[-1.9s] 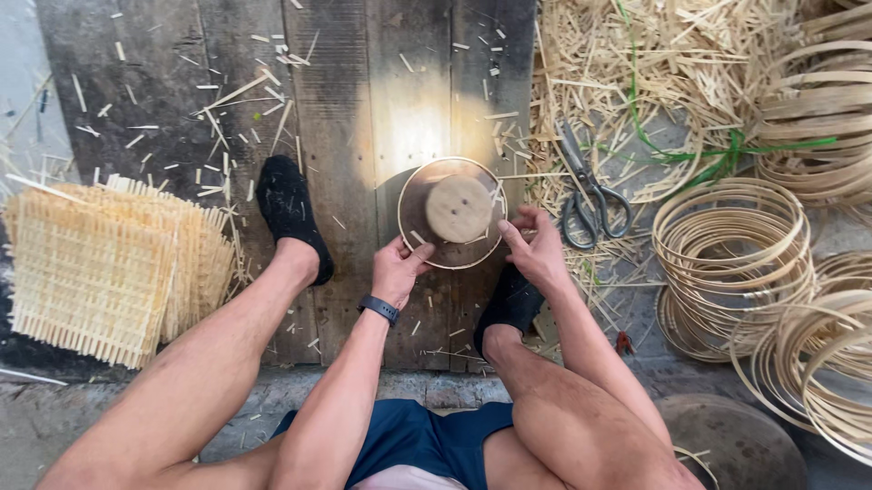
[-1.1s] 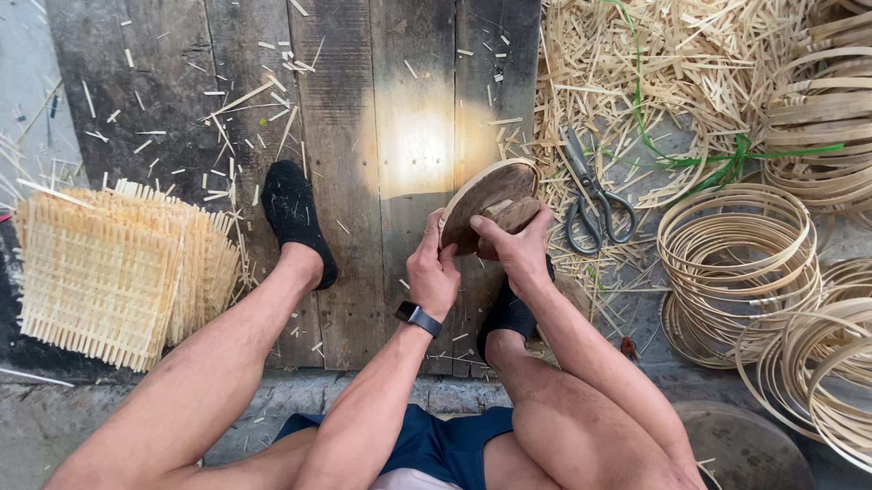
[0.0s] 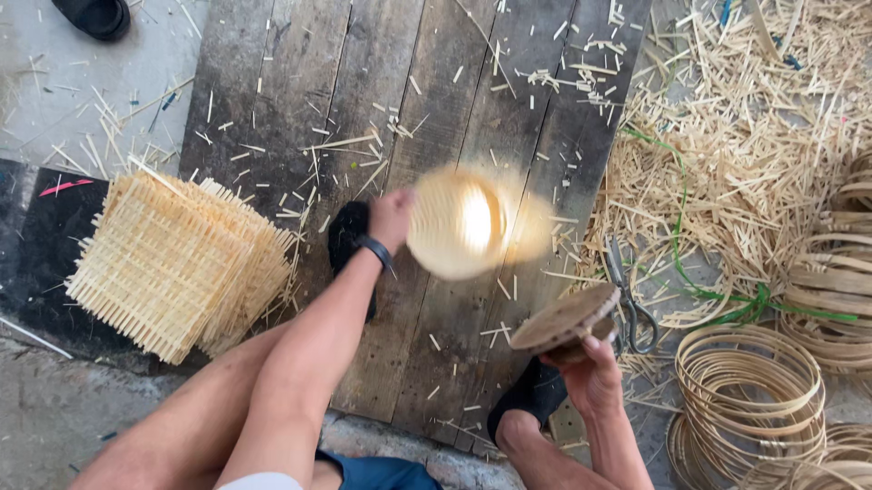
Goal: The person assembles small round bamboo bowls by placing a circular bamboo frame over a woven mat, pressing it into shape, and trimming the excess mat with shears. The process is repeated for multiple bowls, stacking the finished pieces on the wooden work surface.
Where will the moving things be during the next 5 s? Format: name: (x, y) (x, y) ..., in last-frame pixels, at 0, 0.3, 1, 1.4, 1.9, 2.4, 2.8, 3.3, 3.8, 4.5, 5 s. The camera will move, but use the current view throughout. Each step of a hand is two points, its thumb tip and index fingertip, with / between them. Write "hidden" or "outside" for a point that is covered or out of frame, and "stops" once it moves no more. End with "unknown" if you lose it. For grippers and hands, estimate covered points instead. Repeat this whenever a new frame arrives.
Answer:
round wooden mold with knob: (567, 324) (553, 328) (494, 293) (497, 309) (494, 322) (494, 322) (494, 322) hidden hidden hidden hidden
round woven bamboo bowl: (456, 223) (399, 79) (414, 69) stops
single woven bamboo mat: hidden hidden hidden hidden (159, 263) (118, 269) (426, 268) (504, 285) (514, 280) (527, 289) (527, 289)
left hand: (413, 190)/(417, 191) (390, 127)/(393, 127) (471, 260)/(473, 251) (254, 284)/(180, 217) (216, 309)/(157, 249) (152, 277)/(150, 247) (429, 318)/(460, 300) (455, 272)/(438, 253) (462, 268)/(449, 244) (445, 255)/(419, 220) (573, 310)/(581, 308)
right hand: (588, 343)/(577, 312) (584, 358)/(566, 338) (537, 293)/(514, 285) (536, 315)/(527, 309) (538, 318)/(526, 325) (539, 322)/(526, 327) (586, 322)/(559, 312) (544, 309)/(551, 303) (563, 308)/(579, 298) (706, 319)/(710, 316) (701, 398)/(718, 368)

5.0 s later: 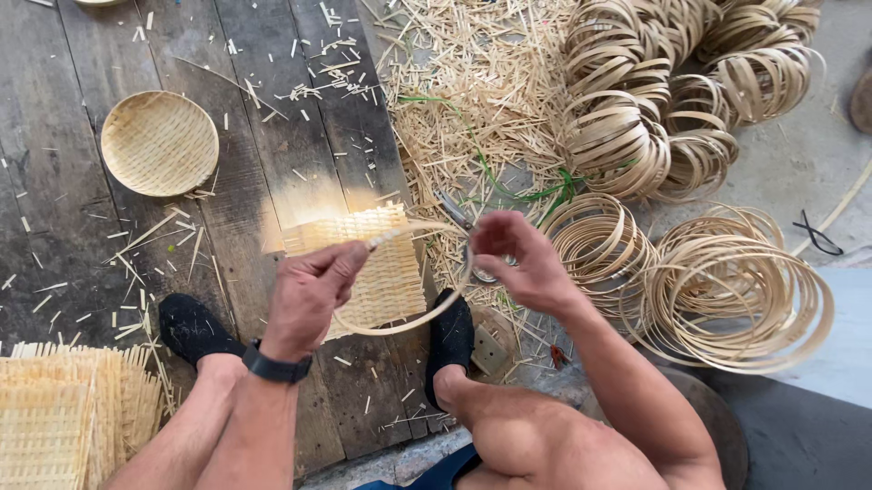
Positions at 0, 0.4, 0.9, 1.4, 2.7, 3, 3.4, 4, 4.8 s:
thin bamboo ring: (399, 278) (419, 337) (428, 364) (380, 284) (342, 266) (342, 271) (358, 270) (371, 277) (372, 281)
left hand: (354, 255)/(370, 252) (361, 289)/(372, 298) (339, 254)/(352, 316) (282, 243)/(321, 247) (257, 235)/(266, 262) (262, 243)/(276, 268) (299, 267)/(295, 263) (327, 285)/(318, 278) (329, 282)/(320, 277)
right hand: (474, 260)/(473, 233) (386, 290)/(393, 269) (378, 316)/(365, 297) (424, 218)/(408, 222) (410, 207)/(414, 244) (408, 202)/(424, 236) (406, 245)/(410, 238) (413, 259)/(419, 250) (415, 265)/(421, 256)

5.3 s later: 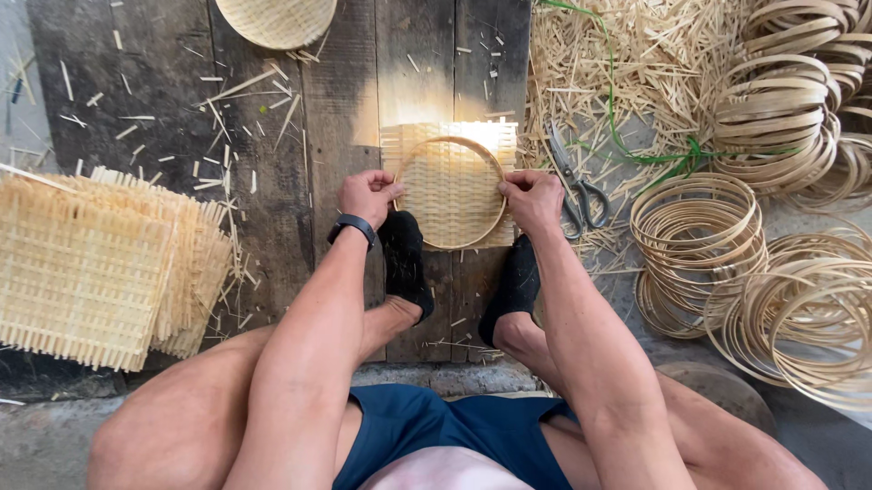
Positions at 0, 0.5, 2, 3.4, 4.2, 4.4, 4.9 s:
round wooden mold with knob: hidden hidden hidden (447, 188) (470, 181) (477, 192) (483, 190)
single woven bamboo mat: (448, 184) (448, 184) (448, 184) (441, 192) (460, 183) (469, 190) (474, 194)
thin bamboo ring: (450, 193) (451, 189) (455, 184) (447, 188) (469, 181) (477, 192) (483, 191)
metal shears: (572, 182) (572, 182) (572, 182) (572, 182) (559, 213) (539, 201) (537, 190)
left hand: (399, 188)/(391, 182) (401, 182)/(392, 178) (454, 129)/(450, 127) (451, 239)/(449, 210) (489, 215)/(490, 155) (507, 209)/(476, 150) (493, 225)/(501, 159)
right hand: (502, 186)/(509, 179) (502, 184)/(510, 178) (459, 220)/(459, 230) (563, 231)/(579, 212) (548, 233)/(569, 219) (537, 229)/(564, 210) (546, 210)/(566, 199)

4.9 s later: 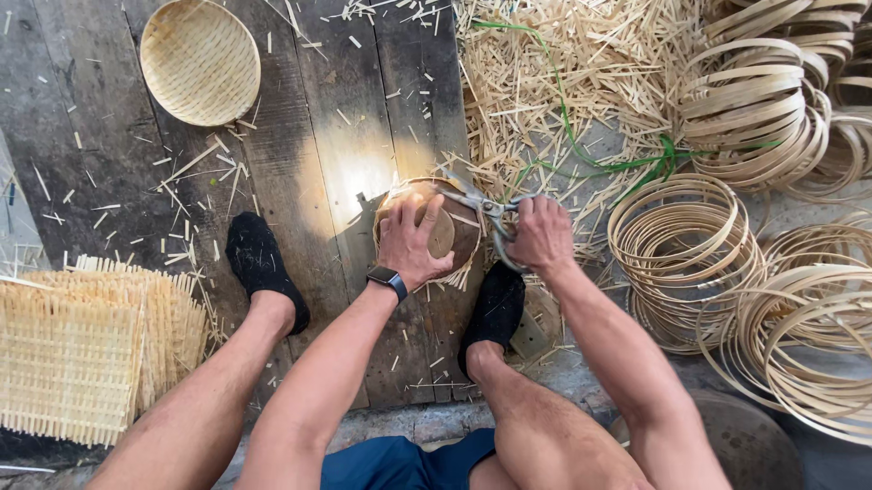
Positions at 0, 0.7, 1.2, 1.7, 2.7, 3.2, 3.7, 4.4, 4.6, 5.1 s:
metal shears: (496, 214) (500, 212) (500, 205) (497, 205) (488, 207) (482, 204) (489, 206) (504, 212) (515, 199) (503, 211)
left hand: (447, 259)/(440, 197) (454, 254)/(425, 196) (442, 261)/(444, 198) (445, 258)/(430, 193) (445, 264)/(438, 201) (424, 280)/(455, 221) (444, 268)/(444, 205) (437, 274)/(451, 213) (434, 276)/(453, 216) (422, 289)/(457, 236)
right hand: (513, 230)/(533, 217) (510, 223)/(536, 213) (516, 219)/(537, 204) (511, 222)/(534, 204) (504, 228)/(528, 208) (507, 220)/(522, 205) (523, 218)/(527, 201) (532, 225)/(541, 211) (529, 208)/(544, 204) (531, 225)/(539, 215)

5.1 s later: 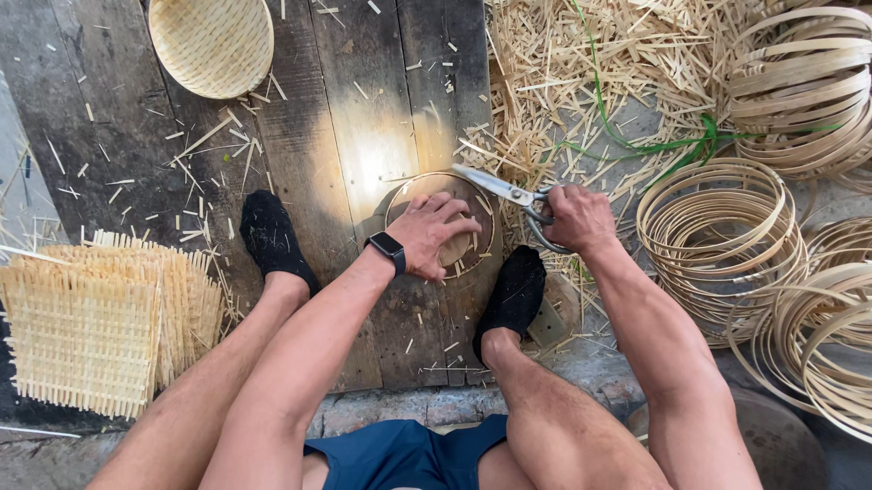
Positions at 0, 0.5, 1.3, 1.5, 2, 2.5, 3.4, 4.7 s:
round wooden mold with knob: (440, 225) (455, 240) (452, 238) (451, 235) (443, 230) (444, 226) (474, 227) (497, 271)
single woven bamboo mat: (440, 225) (455, 237) (452, 237) (451, 235) (444, 230) (444, 226) (466, 218) (204, 39)
thin bamboo ring: (440, 225) (455, 237) (452, 237) (451, 235) (444, 230) (444, 226) (469, 220) (204, 39)
metal shears: (525, 200) (576, 169) stops
left hand: (438, 278)/(476, 225) (466, 187)/(459, 184) (414, 217)/(408, 211) (414, 213)/(402, 208) (408, 251)/(425, 250) (424, 259)/(434, 255) (454, 235)/(451, 196) (249, 113)/(254, 101)
right hand: (553, 214)/(562, 204) (503, 225)/(510, 212) (497, 237)/(501, 233) (498, 236)/(502, 234) (487, 257)/(492, 249) (484, 253)/(493, 245) (469, 257)/(492, 218) (525, 286)/(525, 247)

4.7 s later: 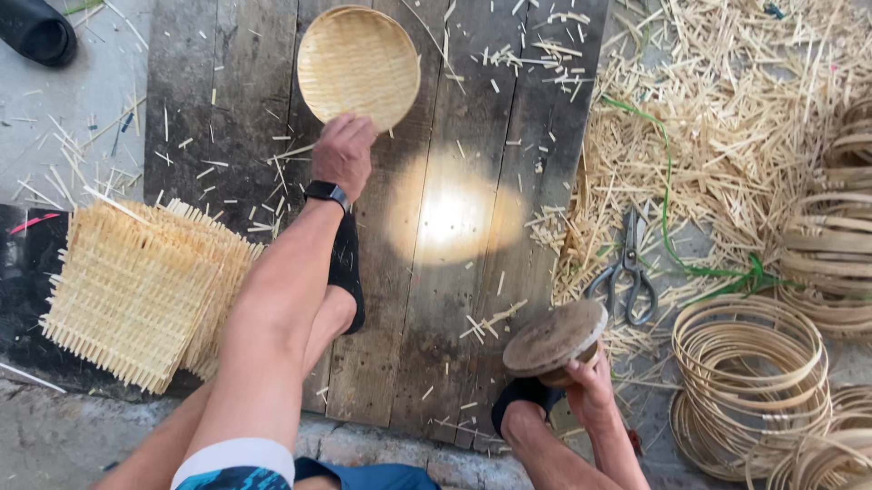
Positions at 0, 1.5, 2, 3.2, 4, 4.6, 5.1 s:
round wooden mold with knob: (556, 342) (469, 298) stops
single woven bamboo mat: (358, 69) (328, 68) (342, 83) (301, 90) stops
thin bamboo ring: (358, 69) (328, 68) (342, 83) (301, 90) stops
stack of woven bamboo mats: (144, 294) (144, 294) (144, 294) (144, 294) (187, 301) (211, 204) (213, 194)
left hand: (366, 137)/(374, 128) (422, 216)/(412, 204) (321, 112)/(293, 109) (243, 320)/(171, 272) (157, 339)/(174, 324) (176, 241)/(159, 249) (178, 240)/(173, 244)
right hand: (573, 363)/(573, 325) (539, 295)/(542, 284) (403, 115)/(409, 72) (560, 365)/(566, 345) (575, 332)/(564, 327) (575, 341)/(566, 337) (569, 333)/(560, 328)

